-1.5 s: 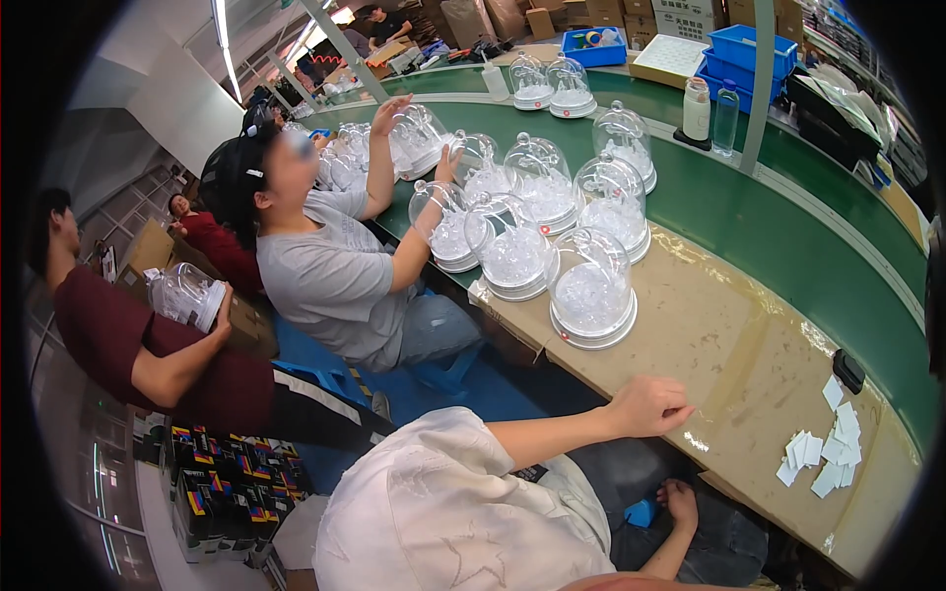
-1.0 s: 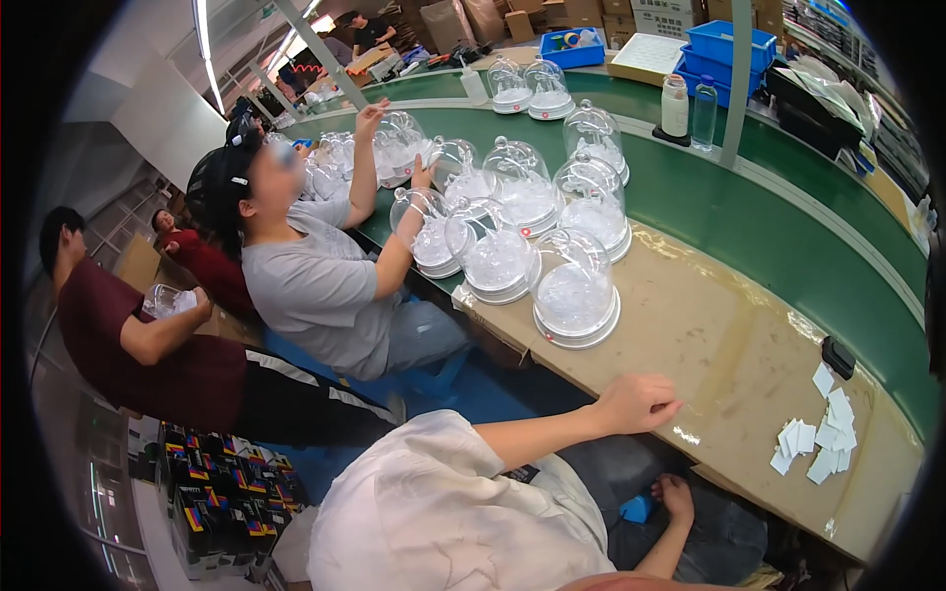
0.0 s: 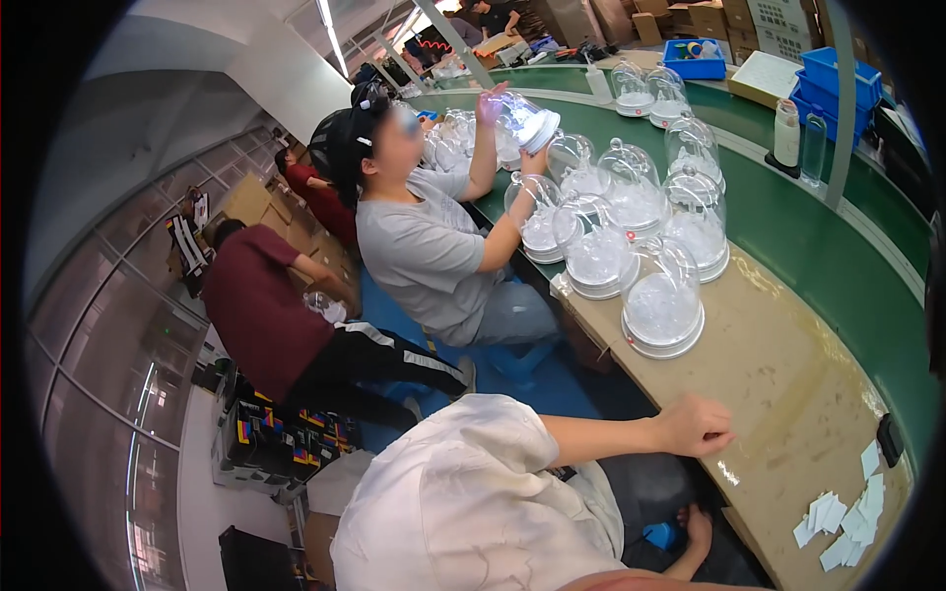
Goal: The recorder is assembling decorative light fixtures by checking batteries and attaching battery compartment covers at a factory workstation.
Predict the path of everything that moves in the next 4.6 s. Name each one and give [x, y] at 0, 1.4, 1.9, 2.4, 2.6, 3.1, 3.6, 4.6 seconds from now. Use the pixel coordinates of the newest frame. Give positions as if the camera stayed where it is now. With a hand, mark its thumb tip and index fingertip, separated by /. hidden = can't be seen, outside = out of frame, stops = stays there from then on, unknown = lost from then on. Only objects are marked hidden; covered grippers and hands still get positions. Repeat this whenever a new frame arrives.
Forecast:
left hand: [725, 435]/[708, 433] [729, 439]/[712, 434] [727, 438]/[709, 436] [724, 439]/[705, 436] [719, 439]/[704, 435] [711, 415]/[698, 421] stops

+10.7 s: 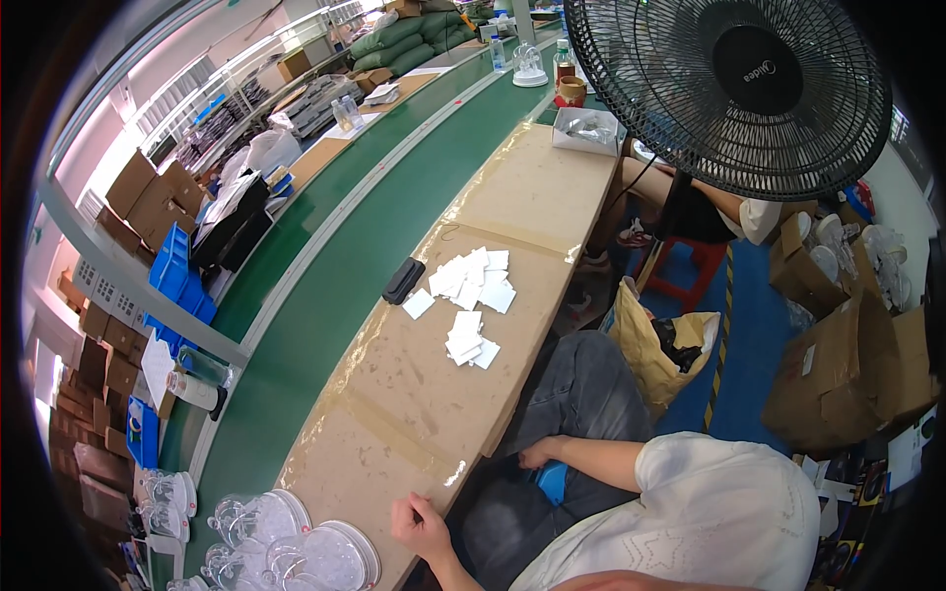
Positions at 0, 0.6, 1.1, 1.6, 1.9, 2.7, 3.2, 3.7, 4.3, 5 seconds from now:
left hand: [411, 496]/[425, 504] [410, 495]/[424, 506] [411, 496]/[424, 505] [414, 498]/[426, 506] [419, 491]/[426, 499] [508, 546]/[514, 567] [521, 540]/[531, 556] [527, 538]/[532, 557] [495, 526]/[505, 543] [485, 519]/[496, 533]
right hand: [518, 468]/[531, 469] [518, 468]/[531, 469] [518, 467]/[531, 469] [520, 468]/[533, 471] [526, 461]/[534, 464] [531, 461]/[535, 460] [553, 449]/[554, 455] [638, 488]/[658, 489] [606, 488]/[634, 498] [612, 486]/[640, 496]

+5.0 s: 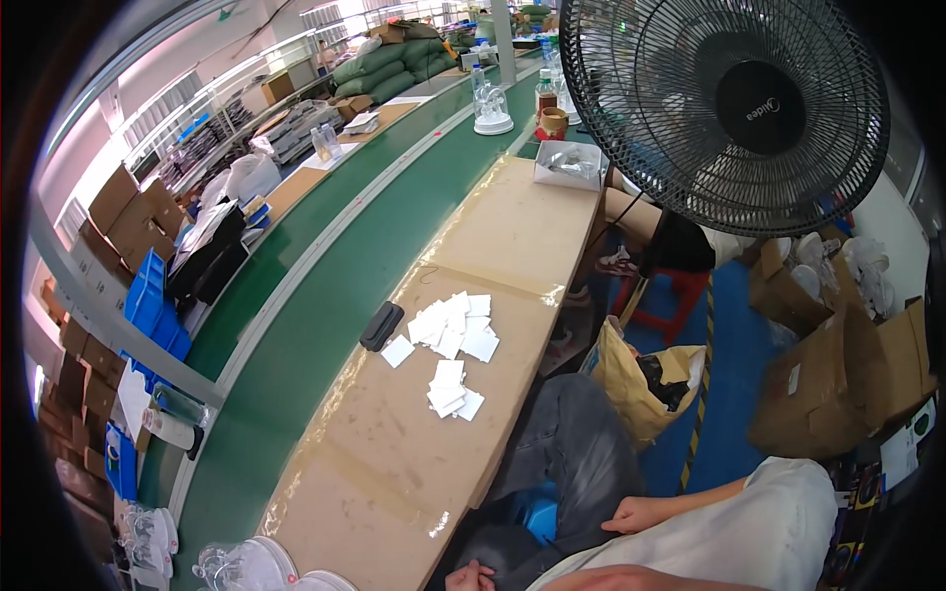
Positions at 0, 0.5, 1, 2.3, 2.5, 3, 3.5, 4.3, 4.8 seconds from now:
left hand: [473, 562]/[485, 575] [481, 551]/[490, 566] [531, 488]/[525, 483] [532, 479]/[531, 477] [543, 479]/[539, 473] [541, 481]/[537, 477] [542, 478]/[535, 467] [539, 479]/[537, 481] [539, 478]/[537, 477]

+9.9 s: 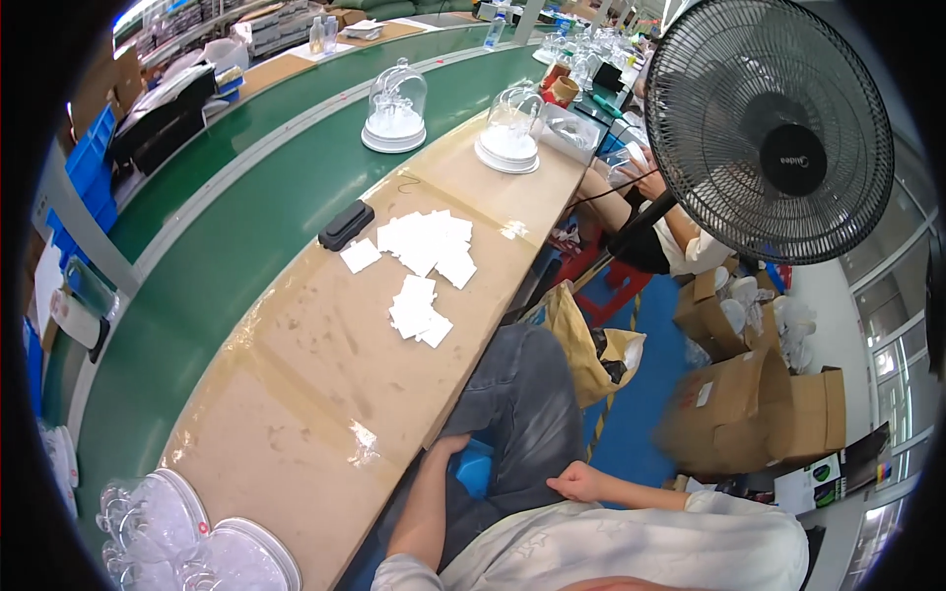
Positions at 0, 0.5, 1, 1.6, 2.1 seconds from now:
left hand: [476, 429]/[470, 425] [500, 426]/[497, 424] [503, 434]/[501, 434] [493, 443]/[491, 444] [489, 449]/[486, 450]

